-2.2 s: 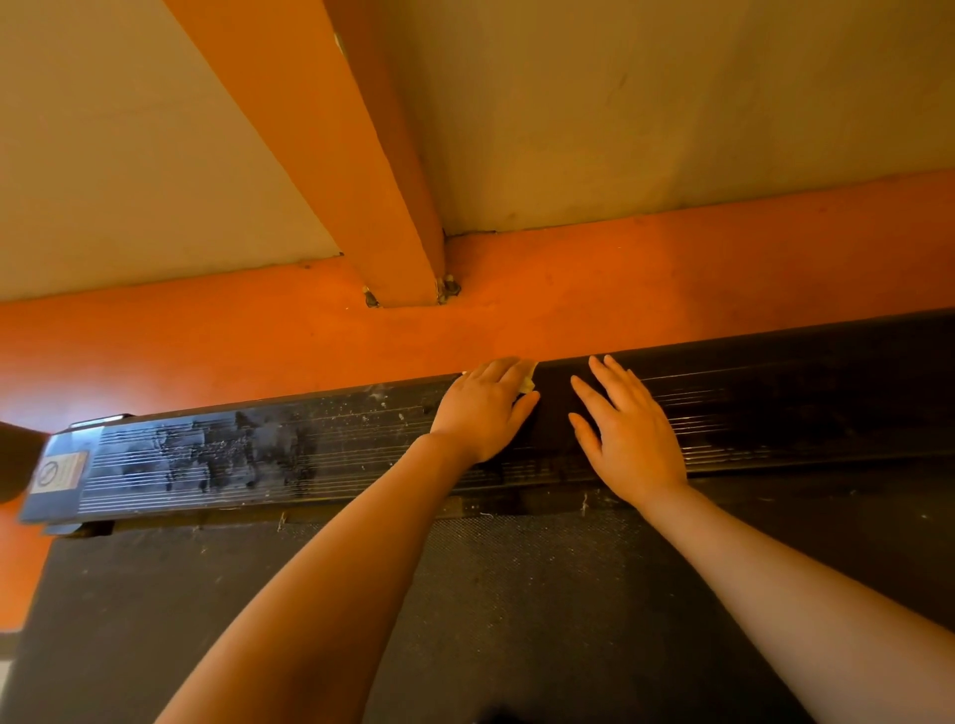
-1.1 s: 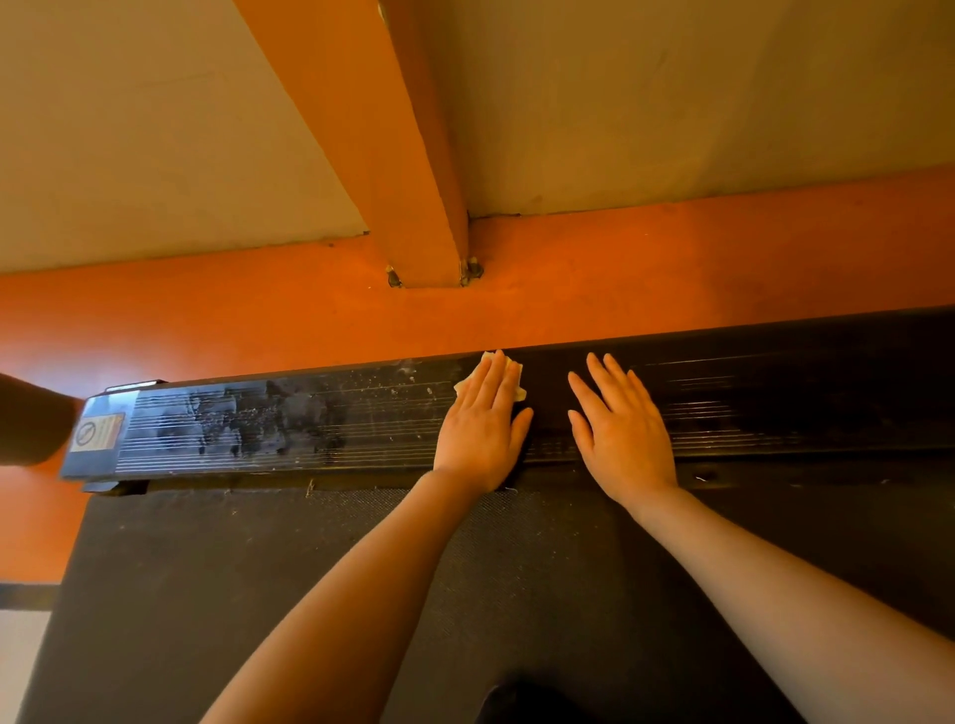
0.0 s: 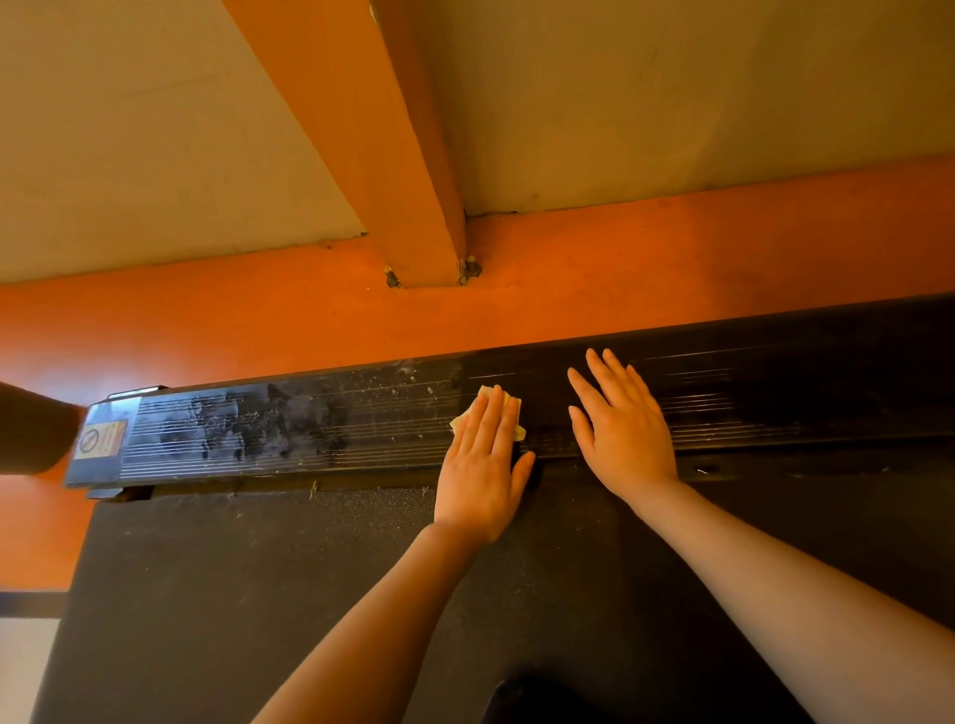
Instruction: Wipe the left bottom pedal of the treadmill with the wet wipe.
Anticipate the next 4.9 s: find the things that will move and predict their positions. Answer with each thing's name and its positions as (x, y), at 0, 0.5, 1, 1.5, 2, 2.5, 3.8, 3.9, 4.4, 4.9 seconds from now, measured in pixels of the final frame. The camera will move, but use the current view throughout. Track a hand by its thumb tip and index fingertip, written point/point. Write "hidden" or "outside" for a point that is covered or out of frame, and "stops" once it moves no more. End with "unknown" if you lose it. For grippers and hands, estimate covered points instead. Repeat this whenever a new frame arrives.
pale yellow wet wipe: (489, 417) (475, 382) (476, 429) (456, 382) (442, 382) (440, 415) (416, 385) (415, 383) (411, 418) (402, 404)
left hand: (532, 450)/(511, 395) (515, 404)/(492, 356) (517, 462)/(496, 404) (498, 400)/(471, 355) (484, 396)/(457, 355) (480, 435)/(455, 390) (451, 397)/(431, 359) (452, 395)/(431, 357) (448, 429)/(427, 390) (441, 412)/(417, 377)
right hand: (576, 405)/(579, 370) (576, 406)/(579, 370) (575, 406)/(577, 371) (572, 407)/(574, 372) (510, 421)/(513, 384) stops

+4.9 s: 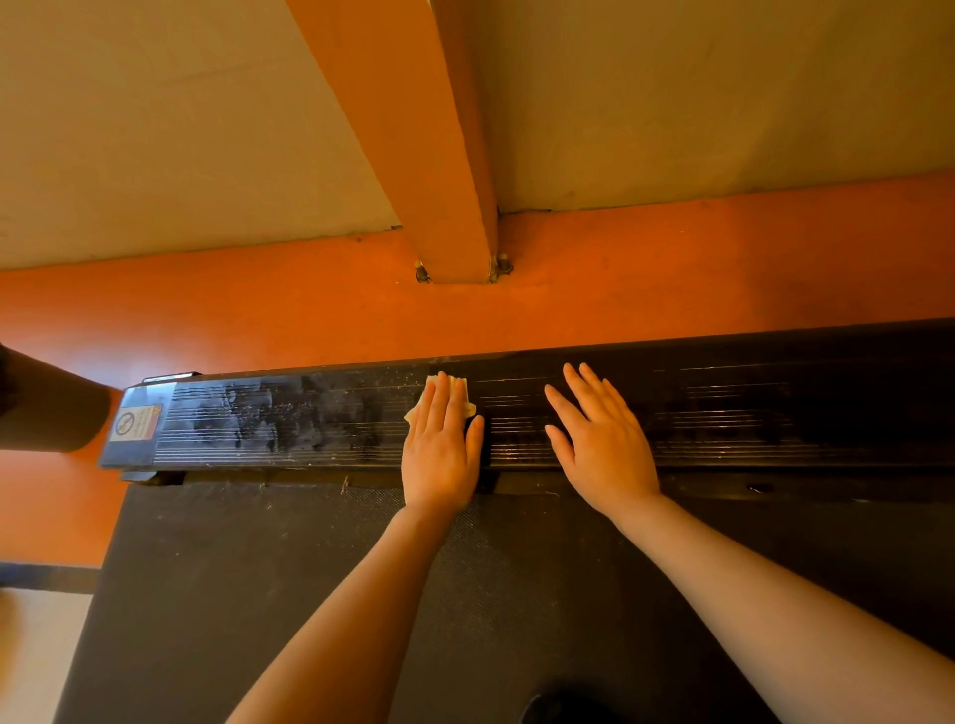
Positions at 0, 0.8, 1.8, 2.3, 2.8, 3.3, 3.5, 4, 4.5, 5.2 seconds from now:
pale yellow wet wipe: (440, 403) (428, 381) (411, 372) (431, 428) stops
left hand: (481, 413)/(455, 376) (463, 383)/(444, 350) (449, 369)/(443, 346) (470, 435)/(447, 399) (378, 452)/(355, 418) (326, 486)/(307, 449) (314, 481)/(295, 440) (286, 437)/(285, 393) (274, 385)/(289, 348) (340, 399)/(351, 360)
right hand: (552, 424)/(554, 387) (551, 424)/(554, 386) (553, 426)/(553, 388) (547, 425)/(550, 385) (498, 394)/(492, 342) (496, 410)/(483, 360) (454, 423)/(443, 373) (434, 417)/(442, 377) (422, 424)/(444, 385) (425, 404)/(430, 368)

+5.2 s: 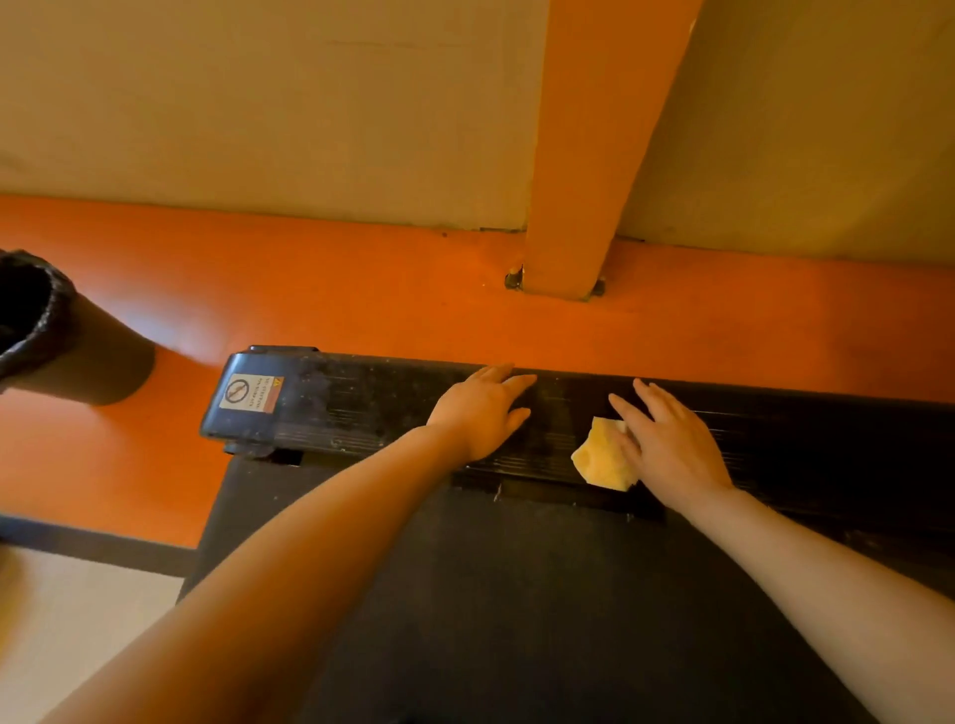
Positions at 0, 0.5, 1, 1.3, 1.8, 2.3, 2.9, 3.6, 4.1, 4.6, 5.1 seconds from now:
pale yellow wet wipe: (606, 454) (617, 455) (603, 457) (553, 448) (555, 434) (553, 402) (546, 406) (531, 419) (521, 449) (510, 402) (508, 442)
left hand: (527, 406)/(531, 367) (630, 467)/(621, 431) (606, 472)/(597, 432) (560, 462)/(544, 421) (568, 451)/(569, 419) (572, 414)/(561, 379) (566, 415)/(553, 380) (553, 431)/(539, 395) (543, 467)/(531, 427) (529, 414)/(516, 376) (531, 458)/(517, 420)
right hand: (615, 425)/(613, 388) (634, 472)/(629, 431) (636, 465)/(633, 430) (617, 456)/(617, 420) (605, 432)/(602, 401) stops

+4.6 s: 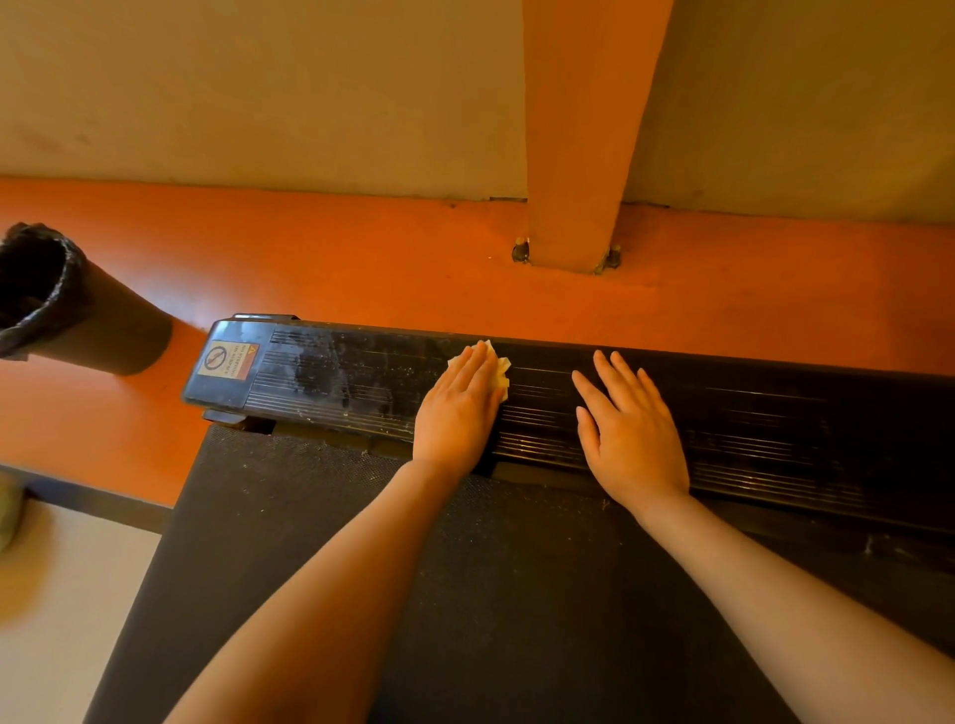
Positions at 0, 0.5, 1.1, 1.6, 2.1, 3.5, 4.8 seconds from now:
pale yellow wet wipe: (480, 372) (475, 415) (539, 361) (509, 355) (469, 369) (429, 409) (417, 359)
left hand: (498, 385)/(487, 344) (495, 433)/(486, 391) (544, 373)/(556, 336) (521, 361)/(524, 328) (484, 384)/(483, 349) (444, 426)/(438, 385) (433, 375)/(425, 338)
right hand: (584, 406)/(582, 373) (584, 404)/(583, 373) (584, 405)/(588, 370) (582, 404)/(587, 372) (543, 404)/(553, 362) (501, 409)/(514, 368) (500, 407)/(514, 368)

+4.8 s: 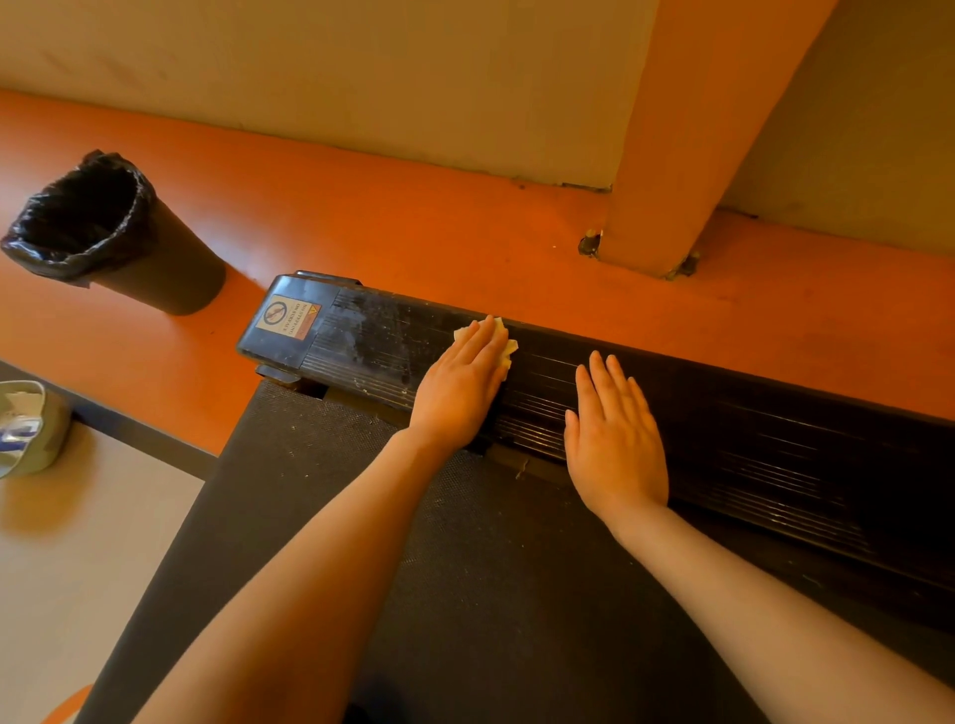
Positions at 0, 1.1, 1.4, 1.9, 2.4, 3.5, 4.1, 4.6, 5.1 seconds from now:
pale yellow wet wipe: (486, 345) (464, 356) (450, 395) (455, 337) (440, 393) (440, 377) (545, 340) (464, 321) (440, 321)
left hand: (501, 364)/(497, 324) (481, 373)/(476, 333) (469, 414)/(463, 371) (474, 348)/(468, 311) (461, 413)/(455, 370) (458, 390)/(451, 350) (550, 346)/(561, 320) (473, 323)/(477, 304) (435, 332)/(456, 293)
right hand: (571, 409)/(589, 370) (571, 410)/(589, 370) (571, 411)/(590, 369) (571, 411)/(590, 371) (572, 409)/(589, 369) (574, 406)/(591, 370) (574, 414)/(592, 373) (572, 411)/(590, 373) (533, 419)/(546, 367)

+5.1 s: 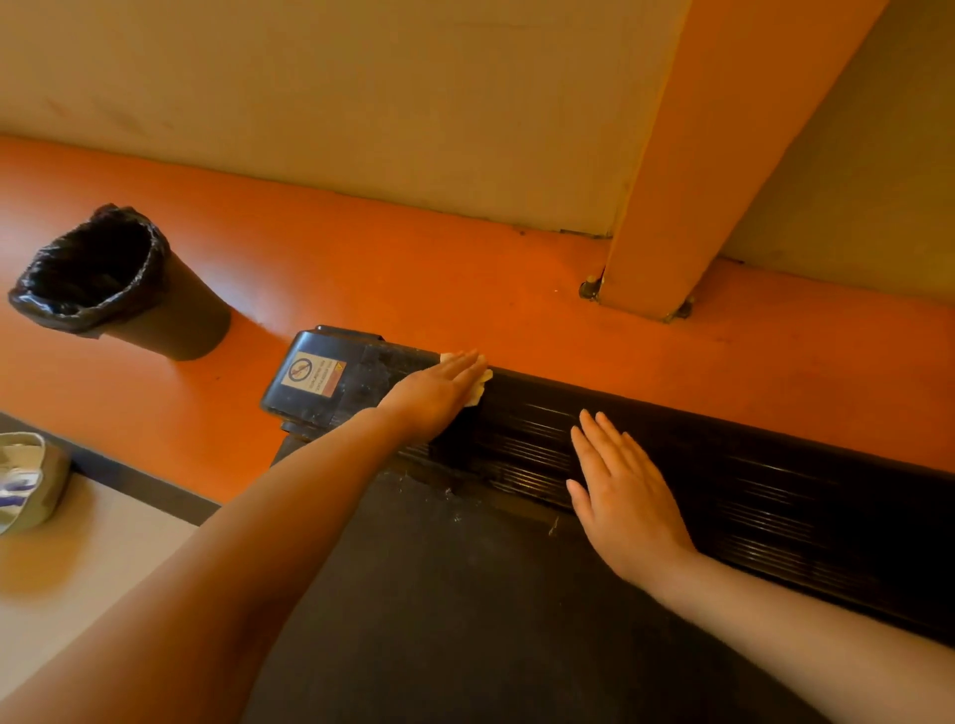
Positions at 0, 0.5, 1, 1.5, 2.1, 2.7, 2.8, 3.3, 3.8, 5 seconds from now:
pale yellow wet wipe: (466, 378) (454, 380) (431, 427) (430, 373) (452, 372) (421, 388) (413, 410) (414, 382) (398, 415) (388, 375)
left hand: (462, 388)/(481, 350) (454, 390)/(471, 353) (436, 446)/(443, 411) (432, 386)/(438, 348) (446, 368)/(467, 348) (421, 406)/(431, 368) (417, 431)/(425, 392) (421, 398)/(424, 361) (405, 432)/(411, 395) (397, 386)/(400, 354)
right hand: (566, 477)/(574, 425) (504, 403)/(520, 368) (479, 422)/(497, 389) (462, 410)/(477, 377) stops

